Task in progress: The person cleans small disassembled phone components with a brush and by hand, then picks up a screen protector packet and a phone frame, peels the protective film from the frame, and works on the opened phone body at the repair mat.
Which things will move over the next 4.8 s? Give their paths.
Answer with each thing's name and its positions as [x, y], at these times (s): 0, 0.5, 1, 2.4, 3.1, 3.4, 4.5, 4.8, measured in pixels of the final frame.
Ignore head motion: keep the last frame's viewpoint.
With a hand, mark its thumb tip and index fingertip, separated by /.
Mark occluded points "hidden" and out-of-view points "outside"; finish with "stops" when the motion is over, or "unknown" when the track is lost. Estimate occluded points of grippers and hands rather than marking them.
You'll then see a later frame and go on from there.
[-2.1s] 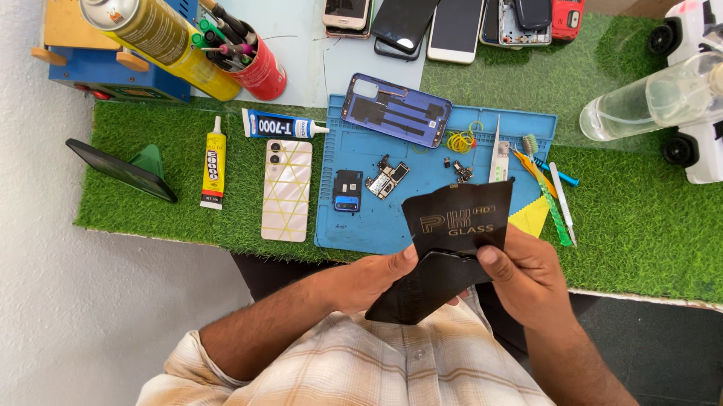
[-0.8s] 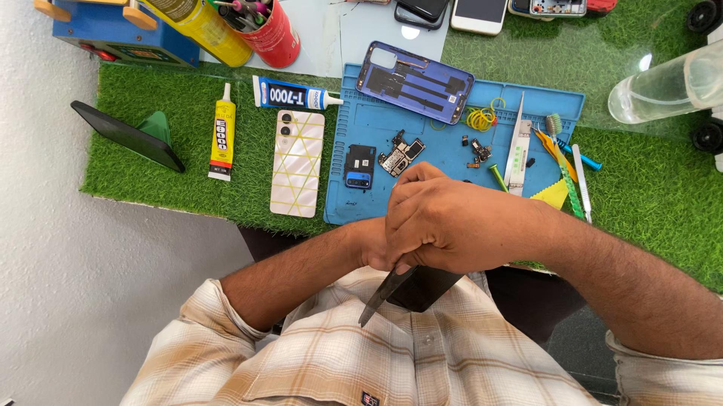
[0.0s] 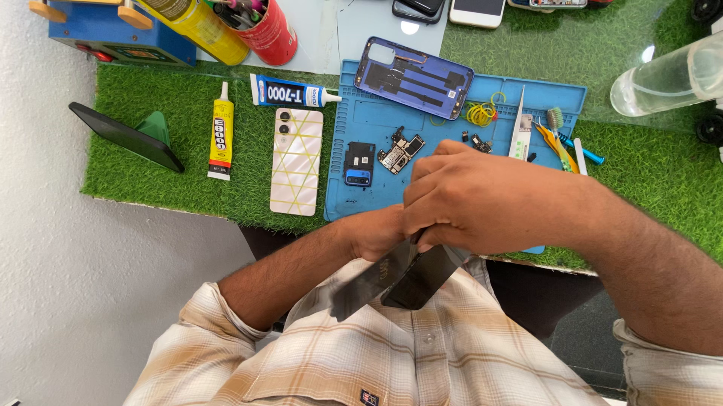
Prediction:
black PK Glass screen protector packet: [373, 282] [417, 209] [400, 167] [484, 150] [469, 163] [475, 165] [507, 190] [509, 192]
opened phone body with black screen: [424, 276] [431, 267] [425, 252] [451, 237] [431, 252] [423, 255] [403, 241] [406, 243]
black phone battery: hidden [390, 271] hidden [354, 124] stops
left hand: [442, 222]/[455, 236] [427, 246]/[463, 246] [419, 196]/[463, 225] [425, 190]/[450, 176] [452, 240]/[456, 168] [435, 224]/[445, 181] [403, 198]/[397, 170] [407, 201]/[399, 173]
right hand: [425, 255]/[416, 244] [465, 203]/[455, 188] [448, 200]/[443, 178] [503, 189]/[497, 163] [474, 176]/[475, 177] [474, 166]/[468, 164] [464, 252]/[494, 207] [465, 256]/[497, 216]

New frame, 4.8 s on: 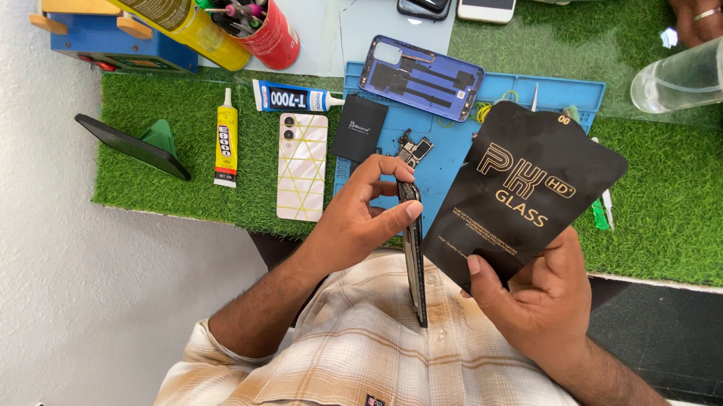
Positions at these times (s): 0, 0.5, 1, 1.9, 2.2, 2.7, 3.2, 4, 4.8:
black PK Glass screen protector packet: [522, 201] [525, 186] [494, 222] [465, 222] [468, 216] [468, 226] [480, 236] [484, 244] [490, 258]
left hand: [415, 211]/[406, 181] [428, 212]/[412, 180] [436, 219]/[416, 179] [419, 214]/[402, 177] [422, 221]/[406, 182] [422, 216]/[407, 185] [429, 220]/[412, 186] [422, 219]/[405, 194] [422, 210]/[408, 188]
right hand: [476, 267]/[509, 225] [448, 269]/[449, 248] [450, 296]/[444, 284] [438, 292]/[434, 283] [436, 281]/[435, 273] [432, 292]/[431, 290] [436, 301]/[433, 290] [438, 310]/[435, 301] [439, 323]/[435, 312]

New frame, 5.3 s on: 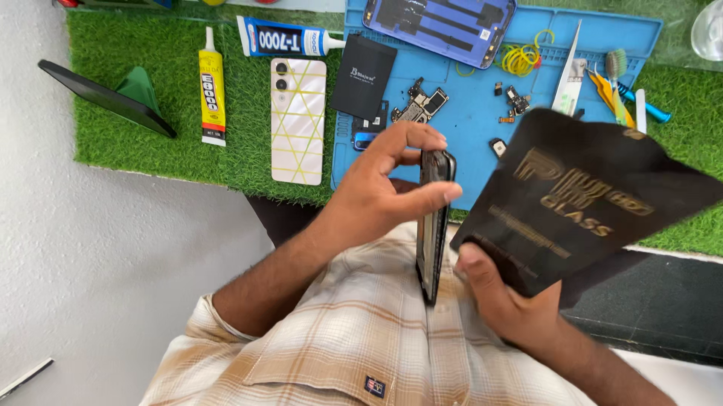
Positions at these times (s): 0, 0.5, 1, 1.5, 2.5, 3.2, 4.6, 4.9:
black PK Glass screen protector packet: [576, 205] [578, 118] [483, 135] [471, 116] [458, 161] [443, 161] [634, 187] [579, 82]
opened phone body with black screen: [434, 226] [404, 234] [390, 235] [396, 208] [401, 225] [406, 223] [424, 223] [421, 226]
left hand: [445, 196]/[434, 153] [350, 158]/[399, 160] [316, 159]/[352, 159] [395, 191]/[363, 135] [400, 185]/[378, 148] [410, 184]/[381, 151] [443, 194]/[414, 148] [416, 184]/[417, 150]
right hand: [473, 251]/[470, 246] [531, 201]/[506, 180] [483, 218]/[443, 200] [472, 195]/[436, 178] [458, 236]/[440, 231] [434, 235]/[436, 224] [510, 223]/[507, 219] [572, 140]/[577, 168]

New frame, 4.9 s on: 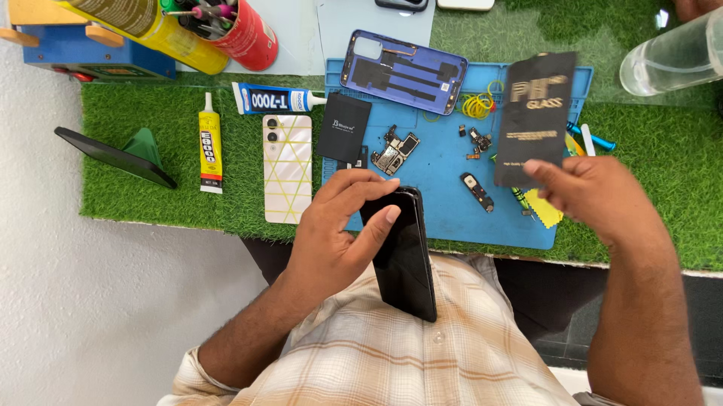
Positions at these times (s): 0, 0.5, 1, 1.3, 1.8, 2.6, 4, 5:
opened phone body with black screen: [402, 254] [409, 251] [417, 252] [420, 231] [413, 244] [421, 230] [479, 163] [428, 152]
left hand: [394, 215]/[393, 186] [389, 203]/[396, 186] [374, 192]/[456, 218] [389, 202]/[435, 182] [423, 229]/[424, 181] [433, 245]/[420, 159] [470, 236]/[454, 114] [440, 178]/[434, 128]
right hand: [536, 168]/[546, 192] [434, 223]/[431, 180] [461, 215]/[454, 189] [466, 205]/[458, 178] [445, 225]/[443, 185] [455, 209]/[463, 150] [514, 187]/[451, 157] [424, 199]/[430, 135]

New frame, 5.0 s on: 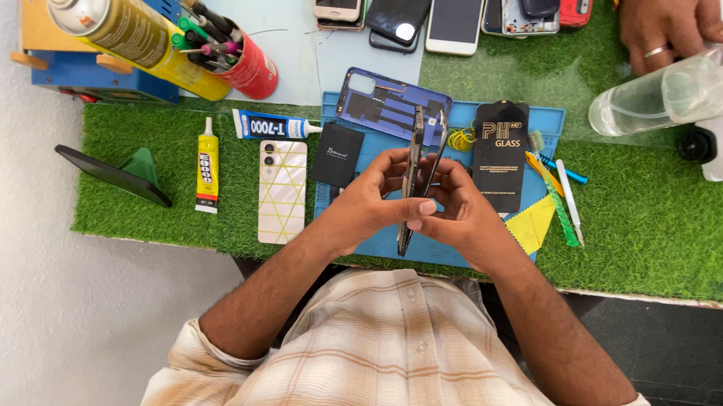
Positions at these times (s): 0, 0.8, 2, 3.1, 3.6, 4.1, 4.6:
opened phone body with black screen: [416, 180] [413, 177] [426, 172] [471, 194] [478, 179] stops
left hand: [426, 205]/[421, 158] [419, 204]/[417, 152] [404, 186]/[414, 131] [460, 183]/[455, 169] [463, 221]/[452, 214] [454, 216]/[446, 212] [460, 222]/[451, 211]
right hand: [411, 224]/[418, 164] [413, 223]/[419, 160] [433, 223]/[435, 161] [511, 225]/[459, 194] [472, 231]/[445, 179] [464, 236]/[441, 167] [444, 232]/[450, 180]

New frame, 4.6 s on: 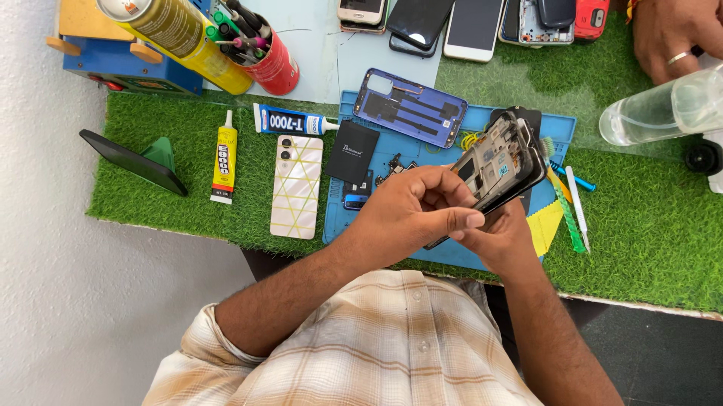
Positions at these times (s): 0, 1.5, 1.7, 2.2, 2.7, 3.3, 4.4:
opened phone body with black screen: [488, 180] [509, 194] [511, 191] [506, 198] [506, 209] [501, 200] [462, 221]
left hand: [472, 221]/[463, 211] [471, 240]/[468, 217] [463, 242]/[459, 231] [436, 217]/[442, 210] [427, 208]/[429, 201] [411, 199]/[409, 200] [457, 211]/[481, 185]
right hand: [453, 233]/[461, 183] [469, 237]/[503, 153] [469, 238]/[498, 151] [460, 229]/[503, 157] [459, 241]/[501, 166] [476, 249]/[481, 158] [477, 262]/[439, 186]

